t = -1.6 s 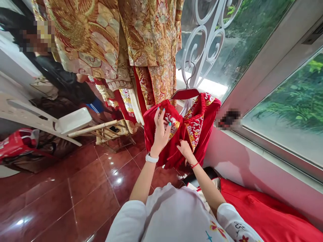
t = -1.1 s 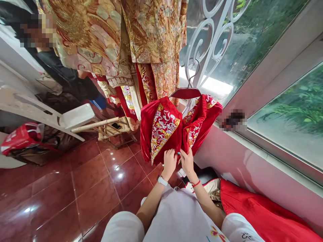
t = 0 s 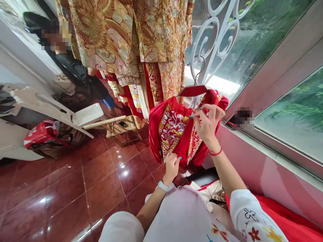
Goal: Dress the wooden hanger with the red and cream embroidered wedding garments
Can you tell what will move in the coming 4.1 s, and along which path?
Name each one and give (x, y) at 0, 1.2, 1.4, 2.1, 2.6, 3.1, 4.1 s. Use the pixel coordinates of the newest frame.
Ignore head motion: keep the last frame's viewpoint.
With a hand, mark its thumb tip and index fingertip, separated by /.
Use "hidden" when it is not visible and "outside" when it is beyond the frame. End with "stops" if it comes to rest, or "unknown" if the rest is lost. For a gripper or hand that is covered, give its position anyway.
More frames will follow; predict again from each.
red embroidered skirt: (184, 132) (184, 133) (186, 132) (180, 130) (177, 132) (179, 130) (172, 139)
right hand: (194, 116)/(193, 119) (218, 97)/(210, 90) (220, 98)/(211, 93) (222, 110)/(217, 100) (188, 127)/(189, 124) (189, 127)/(189, 124) (144, 105)/(142, 108)

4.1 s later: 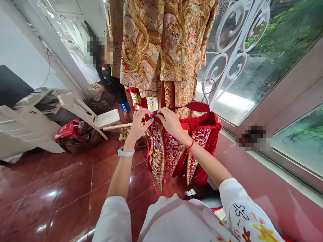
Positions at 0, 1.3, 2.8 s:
red embroidered skirt: (181, 148) (186, 139) (193, 145)
left hand: (152, 121)/(153, 115) (176, 110)/(175, 112) (181, 143)/(182, 146)
right hand: (159, 115)/(157, 117) (194, 131)/(197, 129) (198, 143)/(198, 138)

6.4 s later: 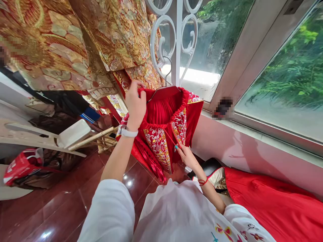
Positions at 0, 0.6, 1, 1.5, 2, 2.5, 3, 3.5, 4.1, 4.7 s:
red embroidered skirt: (164, 128) (164, 129) (168, 128) (165, 133) (160, 138) (164, 134) (166, 130) (164, 131) (168, 130) (166, 127)
left hand: (142, 90)/(141, 87) (145, 109)/(146, 105) (145, 109)/(141, 106) unknown
right hand: (175, 147)/(177, 153) (183, 105)/(192, 94) (194, 83)/(188, 82) (180, 95)/(177, 94) (180, 95)/(177, 97) (184, 97)/(180, 95) (185, 97)/(178, 93) (185, 100)/(176, 93) (193, 95)/(189, 96) (193, 103)/(191, 90)

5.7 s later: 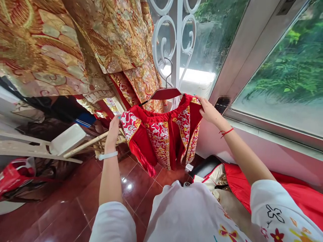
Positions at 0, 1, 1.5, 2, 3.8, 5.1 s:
red embroidered skirt: (163, 133) (170, 129) (170, 131) (170, 131) (172, 137) (168, 129)
left hand: (120, 117)/(125, 118) (181, 136)/(177, 130) (178, 147)/(180, 150) (176, 150)/(177, 149) unknown
right hand: (201, 110)/(195, 96) (200, 119)/(194, 114) (180, 134)/(179, 127) (176, 136)/(175, 141) (166, 126)/(174, 130) (170, 129)/(176, 135)

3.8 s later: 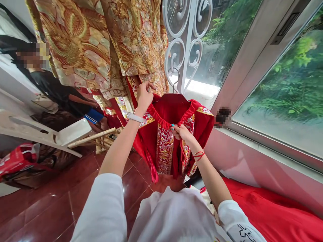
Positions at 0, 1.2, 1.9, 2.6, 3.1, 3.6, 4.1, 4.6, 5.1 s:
red embroidered skirt: (172, 136) (169, 127) (173, 133) (177, 137) (174, 133) (172, 136) stops
right hand: (167, 125)/(174, 130) (170, 127)/(175, 134) (170, 111)/(172, 112) (177, 113)/(183, 113) (174, 118)/(178, 116) (170, 113)/(176, 113) (179, 121)/(177, 118) (167, 123)/(166, 123) (174, 119)/(173, 123)

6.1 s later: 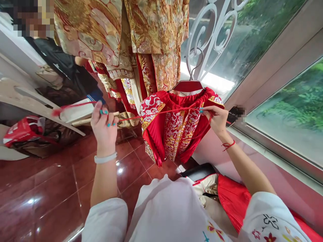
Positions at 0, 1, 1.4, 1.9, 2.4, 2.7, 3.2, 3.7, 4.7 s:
red embroidered skirt: (181, 126) (183, 126) (184, 129) (182, 131) (182, 130) (181, 126) (180, 124) (178, 125) (183, 116)
left hand: (106, 111)/(96, 107) (174, 110)/(175, 111) (173, 99)/(167, 107) (163, 108)/(163, 112) (183, 105)/(186, 98) (183, 103)/(185, 103) (170, 103)/(169, 106) (169, 107)/(166, 112) (158, 104)/(151, 86)
right hand: (203, 109)/(201, 110) (195, 114)/(194, 116) (202, 101)/(200, 107) (206, 115)/(203, 114) (188, 99)/(187, 101) (181, 102)/(179, 104) (200, 101)/(197, 105) (199, 109)/(199, 113) (215, 107)/(219, 98)

